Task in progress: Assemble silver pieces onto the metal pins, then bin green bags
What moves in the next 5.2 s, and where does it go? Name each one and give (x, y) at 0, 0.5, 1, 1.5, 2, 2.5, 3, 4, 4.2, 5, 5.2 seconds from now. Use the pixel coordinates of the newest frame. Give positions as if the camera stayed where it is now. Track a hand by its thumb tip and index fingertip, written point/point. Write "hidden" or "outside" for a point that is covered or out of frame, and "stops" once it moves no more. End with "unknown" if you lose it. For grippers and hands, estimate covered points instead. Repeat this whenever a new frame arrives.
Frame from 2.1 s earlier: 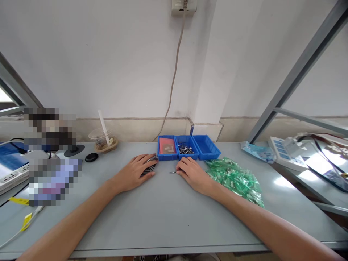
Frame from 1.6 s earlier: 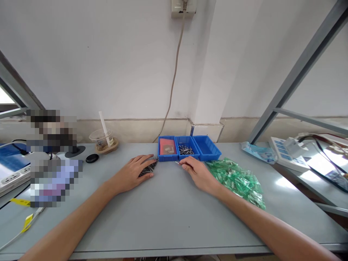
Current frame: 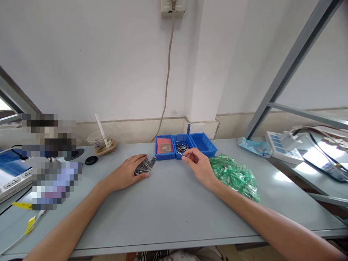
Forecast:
bunch of metal pins: (145, 167) (145, 167) (145, 167) (144, 167) (144, 167) (145, 167) (146, 170) (146, 170) (147, 170) (150, 173) (150, 174)
silver metal pin: (181, 154) (189, 148) (180, 158) (184, 153) (184, 151) (184, 148) hidden hidden hidden hidden hidden
left hand: (147, 174)/(148, 156) (147, 174)/(149, 156) (147, 174)/(149, 156) (147, 174)/(149, 157) (147, 174)/(148, 157) (149, 175)/(151, 157) (152, 176)/(157, 160) (154, 176)/(156, 163) (154, 176)/(157, 164) (156, 178)/(161, 167) (156, 178)/(162, 170)
right hand: (183, 157)/(184, 157) (192, 148)/(189, 153) (181, 160)/(184, 161) (186, 152)/(183, 158) (184, 153)/(188, 160) (189, 146)/(185, 151) (177, 164)/(176, 168) (174, 170)/(173, 173) (174, 171)/(173, 174) (170, 184)/(162, 176) (169, 186)/(160, 175)

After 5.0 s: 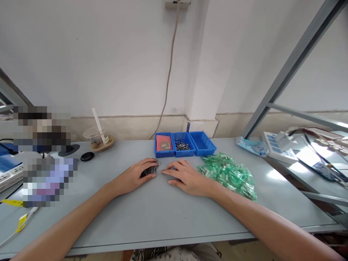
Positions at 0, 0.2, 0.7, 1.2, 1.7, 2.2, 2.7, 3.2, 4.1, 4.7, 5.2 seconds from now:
silver metal pin: hidden hidden (160, 169) (166, 165) (168, 164) stops
left hand: (155, 175)/(160, 165) (156, 176)/(161, 167) (156, 178)/(159, 172) (153, 178)/(155, 167) (148, 167)/(151, 164) (150, 168)/(151, 166) (152, 167)/(154, 164) (151, 164)/(153, 161) (148, 171)/(149, 165) (140, 166)/(141, 168) (137, 171)/(138, 172)
right hand: (170, 182)/(162, 173) (168, 184)/(160, 172) (167, 185)/(158, 175) (171, 173)/(167, 169) (174, 168)/(172, 169) stops

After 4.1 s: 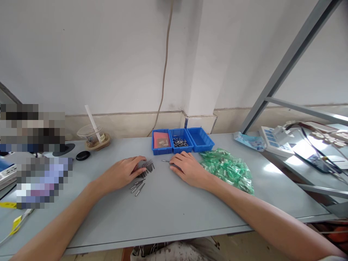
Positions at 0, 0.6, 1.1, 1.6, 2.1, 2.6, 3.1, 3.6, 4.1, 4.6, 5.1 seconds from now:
bunch of metal pins: (141, 173) (142, 172) (141, 172) (142, 172) (142, 173) (141, 171) (144, 169) (148, 168) stops
left hand: (145, 168)/(147, 162) (138, 164)/(139, 166) (134, 168)/(135, 170) (137, 175)/(136, 171) (146, 188)/(137, 177) (138, 180)/(132, 172) (145, 175)/(144, 162) (149, 174)/(151, 159) (152, 175)/(157, 161) stops
right hand: (171, 167)/(170, 166) (171, 166)/(170, 166) (171, 166)/(170, 166) (172, 167)/(171, 166) (171, 167)/(171, 166) (172, 166)/(171, 166) (172, 166)/(171, 166) (171, 166)/(170, 166) (168, 173)/(161, 167) (172, 162)/(172, 165) (174, 163)/(174, 162)

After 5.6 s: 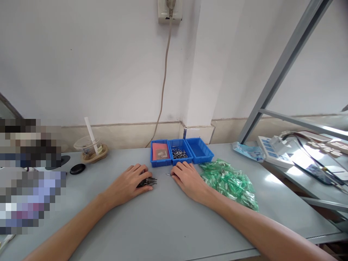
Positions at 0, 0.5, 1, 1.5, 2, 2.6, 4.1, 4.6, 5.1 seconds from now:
bunch of metal pins: (146, 182) (146, 182) (147, 181) (147, 181) (146, 182) (147, 183) (147, 183) (150, 185) (153, 186)
silver metal pin: (170, 175) (170, 175) (170, 173) (174, 163) (176, 158) (176, 157) (187, 149) hidden hidden
left hand: (152, 187)/(152, 180) (152, 186)/(148, 181) (151, 185)/(151, 180) (150, 184)/(149, 181) (151, 185)/(153, 179) (152, 185)/(151, 184) (151, 184)/(151, 184) (154, 186)/(155, 186) (157, 187)/(154, 188)
right hand: (174, 174)/(174, 176) (174, 174)/(174, 177) (175, 173)/(175, 177) (180, 166)/(177, 170) (180, 165)/(179, 167) (177, 163)/(176, 170) (185, 152)/(185, 161) (175, 169)/(174, 172) (166, 189)/(164, 186)

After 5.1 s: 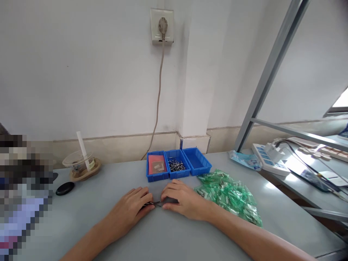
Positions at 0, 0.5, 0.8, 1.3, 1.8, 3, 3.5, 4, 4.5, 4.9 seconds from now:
bunch of metal pins: (149, 204) (148, 204) (147, 201) (151, 197) (151, 199) (151, 199) (152, 201) stops
silver metal pin: (159, 203) (160, 199) (165, 189) (168, 181) (171, 177) hidden hidden hidden hidden hidden
silver metal pin: hidden hidden hidden hidden hidden hidden hidden (163, 195) (164, 189) (168, 180)
left hand: (153, 205)/(150, 207) (152, 205)/(152, 206) (150, 203)/(149, 203) (157, 201)/(155, 195) (155, 200)/(154, 199) (155, 200)/(156, 199) (158, 203)/(159, 203) (157, 202)/(158, 199) (157, 201)/(158, 200) (158, 204)/(165, 197)
right hand: (163, 207)/(161, 204) (169, 200)/(168, 202) (173, 193)/(178, 194) (172, 184)/(171, 181) (173, 179)/(172, 182) (169, 186)/(169, 187) (164, 200)/(165, 201) (170, 194)/(169, 196) (169, 191)/(177, 192) (171, 182)/(170, 183)

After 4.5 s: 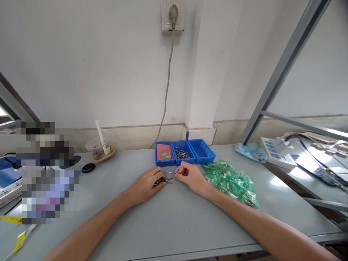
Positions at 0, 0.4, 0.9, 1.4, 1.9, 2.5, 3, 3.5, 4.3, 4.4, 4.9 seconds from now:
silver metal pin: (171, 173) (175, 166) (177, 161) (177, 164) (179, 162) (180, 163) (183, 157) hidden hidden hidden hidden
left hand: (165, 182)/(166, 182) (166, 185)/(172, 180) (166, 186)/(173, 182) (166, 186)/(173, 183) (165, 183)/(168, 184) (165, 183)/(169, 181) (165, 183)/(167, 183) (164, 181)/(165, 182) (163, 180)/(161, 181) stops
right hand: (175, 175)/(182, 176) (177, 167)/(176, 168) (179, 164)/(177, 167) (179, 167)/(180, 167) (181, 162)/(179, 168) (181, 163)/(184, 168) (184, 158)/(183, 162) (172, 189)/(167, 187) (174, 186)/(172, 187) (175, 183)/(174, 184) (174, 179)/(176, 178)

